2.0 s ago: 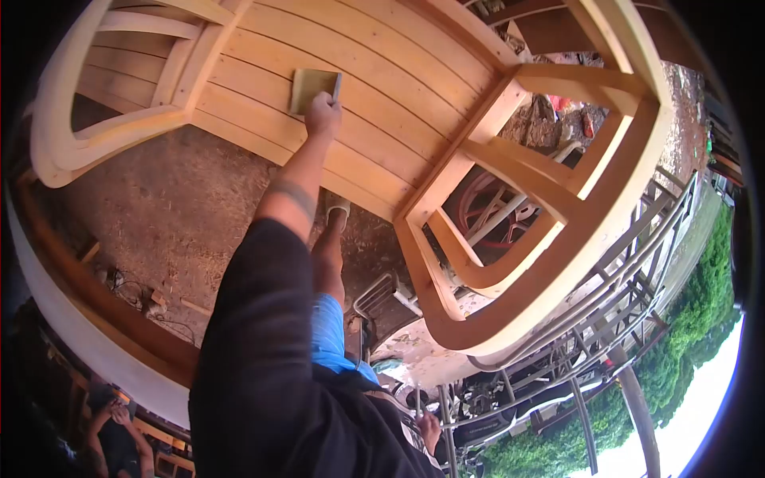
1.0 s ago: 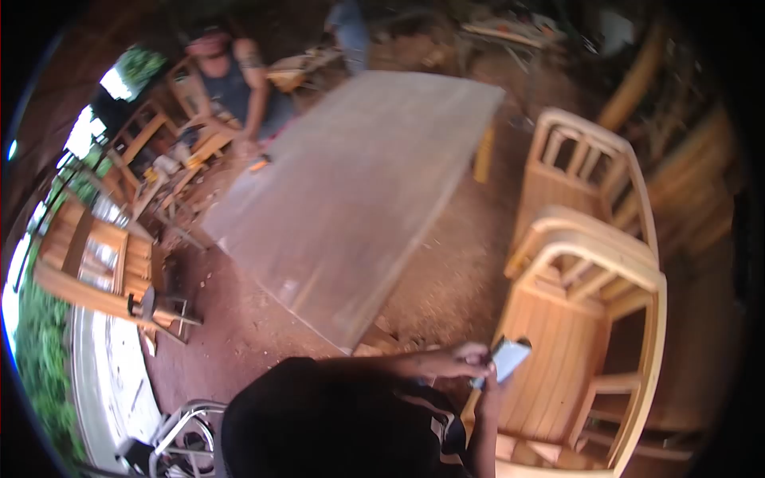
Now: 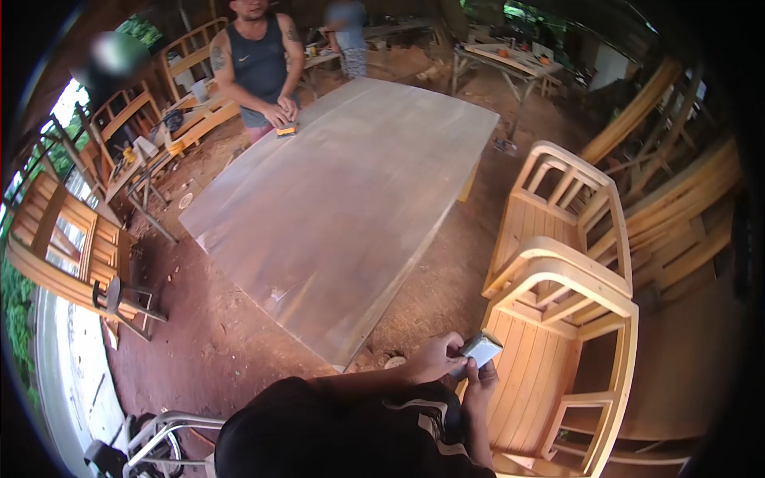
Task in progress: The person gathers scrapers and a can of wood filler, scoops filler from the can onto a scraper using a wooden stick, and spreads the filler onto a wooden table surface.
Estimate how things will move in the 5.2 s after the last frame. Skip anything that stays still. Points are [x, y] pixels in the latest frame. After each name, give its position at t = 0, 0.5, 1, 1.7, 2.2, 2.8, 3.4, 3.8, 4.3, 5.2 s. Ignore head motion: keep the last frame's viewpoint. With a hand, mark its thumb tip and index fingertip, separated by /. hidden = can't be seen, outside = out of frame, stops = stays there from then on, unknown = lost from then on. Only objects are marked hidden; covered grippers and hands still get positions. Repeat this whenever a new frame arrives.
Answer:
folded sandpaper pad: [480, 351] [482, 354] [510, 380] [529, 415] [529, 415] hidden hidden hidden hidden hidden
left hand: [465, 362]/[462, 348] [471, 361]/[465, 350] [428, 354]/[424, 345] [335, 387]/[325, 382] [341, 394]/[334, 392] [424, 242]/[420, 245] [473, 150]/[469, 153] [454, 127]/[444, 121] [492, 106]/[485, 103] [476, 110]/[470, 108]
right hand: [473, 359]/[472, 354] [480, 361]/[480, 355] [516, 383]/[513, 378] [450, 404]/[448, 409] [456, 411]/[457, 407] [504, 302]/[502, 300] [523, 186]/[522, 188] [538, 132]/[540, 132] [550, 150]/[551, 154] [503, 102]/[503, 105]

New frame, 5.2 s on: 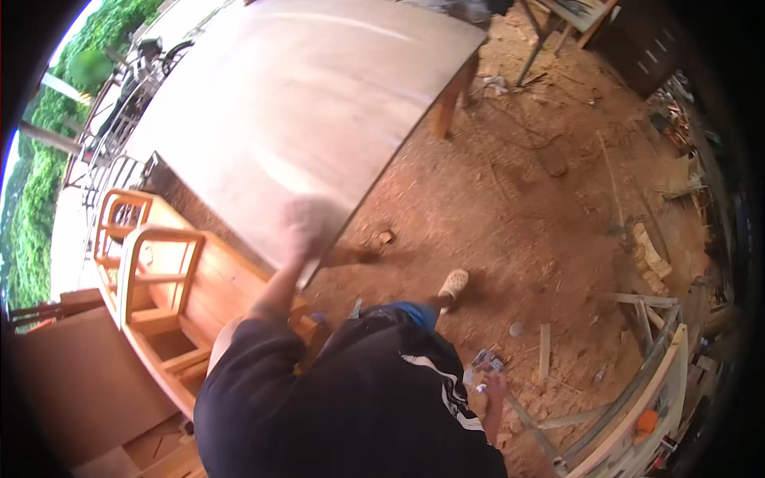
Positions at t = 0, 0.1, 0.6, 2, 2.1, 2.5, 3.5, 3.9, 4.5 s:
yellow and black wood filler can: hidden hidden outside hidden outside outside [599, 55] [610, 70] [611, 78]
left hand: [315, 222]/[310, 202] [285, 220]/[264, 216] [493, 98]/[474, 89] outside outside outside [601, 54]/[593, 48] [610, 68]/[604, 68] [611, 75]/[606, 78]
right hand: [494, 373]/[490, 372] [497, 371]/[491, 372] [570, 318]/[566, 321] [600, 17]/[597, 12] [590, 7]/outside [582, 6]/outside stops

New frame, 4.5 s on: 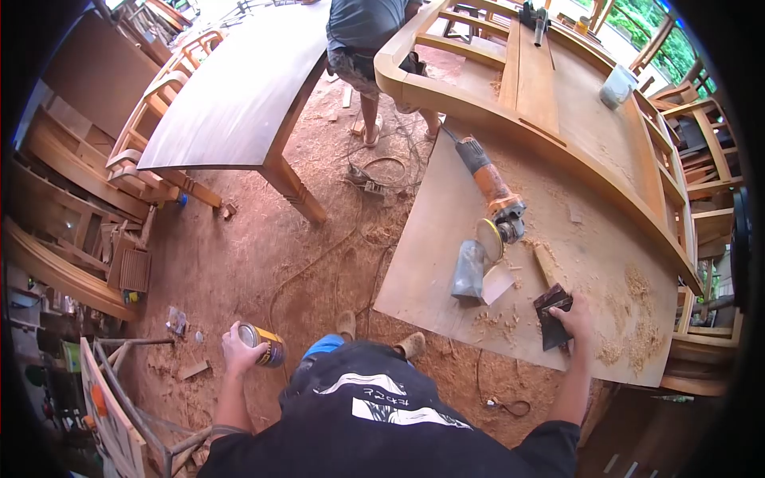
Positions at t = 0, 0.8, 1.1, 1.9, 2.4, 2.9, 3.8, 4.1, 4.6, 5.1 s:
yellow and black wood filler can: [261, 345] [261, 383] [251, 365] [217, 365] [234, 347] [223, 367] [203, 362] [172, 305] [198, 139] [230, 97]
stack of dark metal scrapers: [555, 318] [554, 320] [556, 319] [539, 338] [539, 340] [475, 417] hidden hidden [267, 342] [256, 125]
flat wooden stick: [556, 294] [548, 307] [550, 315] [543, 309] [539, 327] [486, 396] hidden hidden [275, 317] [265, 106]
left hand: [266, 348]/[235, 322] [262, 378]/[234, 364] [252, 362]/[225, 348] [222, 357]/[205, 350] [235, 345]/[215, 330] [220, 364]/[201, 353] [199, 357]/[194, 351] [171, 306]/[164, 290] [178, 139]/[184, 115] [222, 94]/[220, 78]
right hand: [554, 313]/[569, 298] [549, 317]/[558, 303] [550, 317]/[559, 300] [537, 330]/[560, 317] [537, 332]/[548, 324] [474, 408]/[481, 398] [287, 396]/[298, 395] [259, 361]/[271, 364] [252, 325]/[269, 333] [244, 112]/[255, 107]

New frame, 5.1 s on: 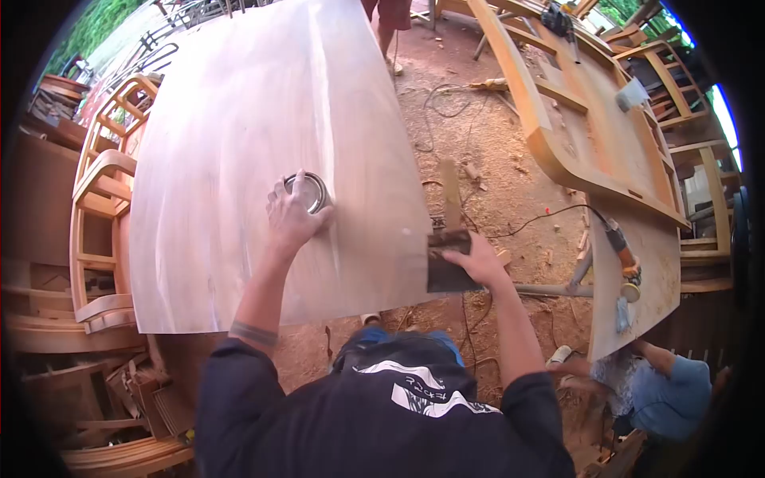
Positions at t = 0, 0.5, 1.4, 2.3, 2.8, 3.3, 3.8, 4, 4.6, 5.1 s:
stack of dark metal scrapers: [451, 262] [357, 217] stops
flat wooden stick: [453, 227] [373, 220] stops
blue electric air blower: [558, 24] [558, 24] [558, 24] [558, 24] [561, 23] [548, 12] outside outside [539, 17] [544, 98]
left hand: [325, 208]/[296, 171] [324, 269]/[307, 257] [450, 220]/[444, 221] [537, 9]/[534, 8] [557, 10]/[563, 10] [542, 3]/[550, 3] outside outside outside [575, 86]/[560, 43]
right hand: [446, 254]/[446, 236] [446, 210]/[448, 199] [559, 229]/[566, 233] [572, 132]/[574, 140] [564, 101]/[569, 111] [561, 126]/[566, 128] [558, 128]/[560, 132] [560, 123]/[561, 127] [556, 147]/[571, 137] [548, 149]/[564, 136]

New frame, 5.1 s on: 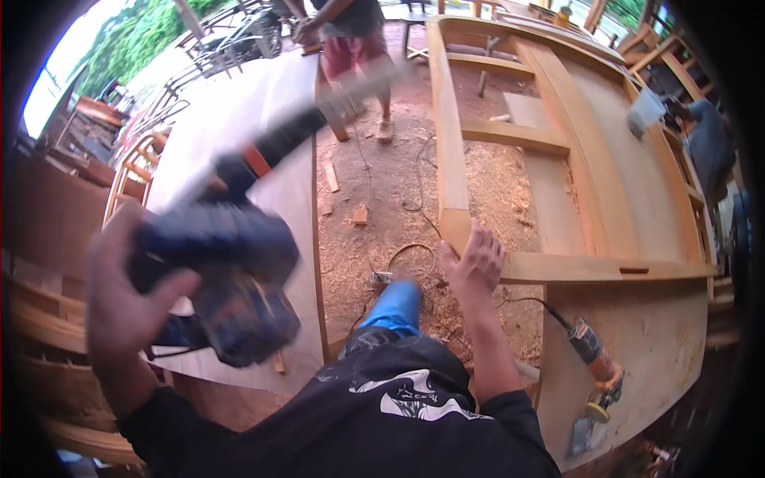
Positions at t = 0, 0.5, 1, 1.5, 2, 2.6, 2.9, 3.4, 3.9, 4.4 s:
stack of dark metal scrapers: [260, 311] [260, 311] [260, 311] [252, 314] [258, 303] [251, 278] [268, 290] [279, 292] [297, 326] [330, 325]
flat wooden stick: [264, 297] [264, 297] [264, 297] [264, 297] [264, 297] [264, 297] [264, 297] [262, 309] [263, 344] [292, 326]
blue electric air blower: [227, 265] [265, 450] outside outside outside outside outside outside outside outside
left hand: [183, 276]/[154, 224] outside/[256, 468] outside outside outside outside unknown
right hand: [448, 245]/[478, 222] [439, 256]/[462, 237] [271, 314]/[285, 291] [256, 298]/[268, 288] [247, 295]/[264, 289] [241, 275]/[241, 264] [262, 292]/[242, 292] [273, 293]/[256, 287] [287, 330]/[284, 329] [319, 326]/[309, 324]

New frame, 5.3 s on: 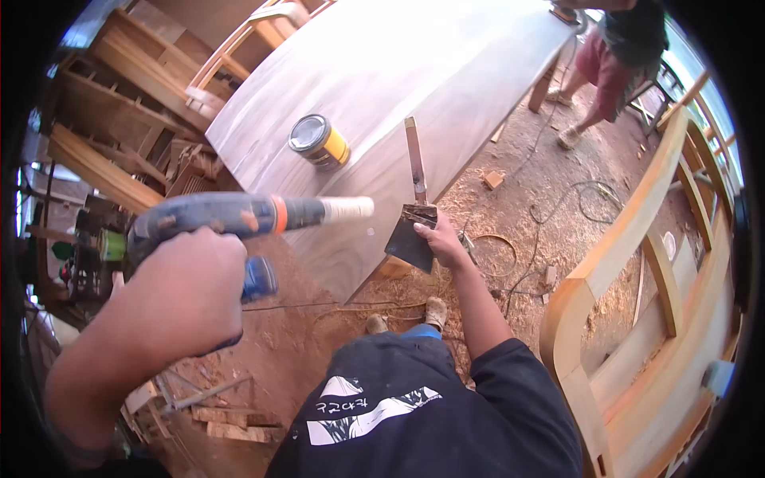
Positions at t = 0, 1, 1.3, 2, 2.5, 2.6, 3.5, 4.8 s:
stack of dark metal scrapers: [412, 237] [375, 249] [374, 248] [369, 248] [360, 322] [365, 322] [334, 232] [343, 285]
flat wooden stick: [420, 189] [385, 206] [386, 206] [391, 206] [392, 310] [393, 314] [359, 210] [371, 281]
blue electric air blower: [206, 239] [178, 335] [134, 296] [197, 97] [178, 104] [169, 115] [129, 235] [167, 231]
left hand: [217, 295]/[217, 283] [201, 385]/[196, 375] [147, 315]/[147, 303] [210, 97]/[220, 90] [186, 97]/[189, 95] [176, 109]/[180, 108] [132, 253]/[135, 248] [159, 238]/[176, 242]
right hand: [416, 226]/[417, 212] [378, 237]/[380, 224] [377, 236]/[379, 224] [375, 238]/[391, 231] [367, 318]/[384, 315] [373, 319]/[389, 316] [342, 223]/[356, 219] [354, 282]/[367, 279]

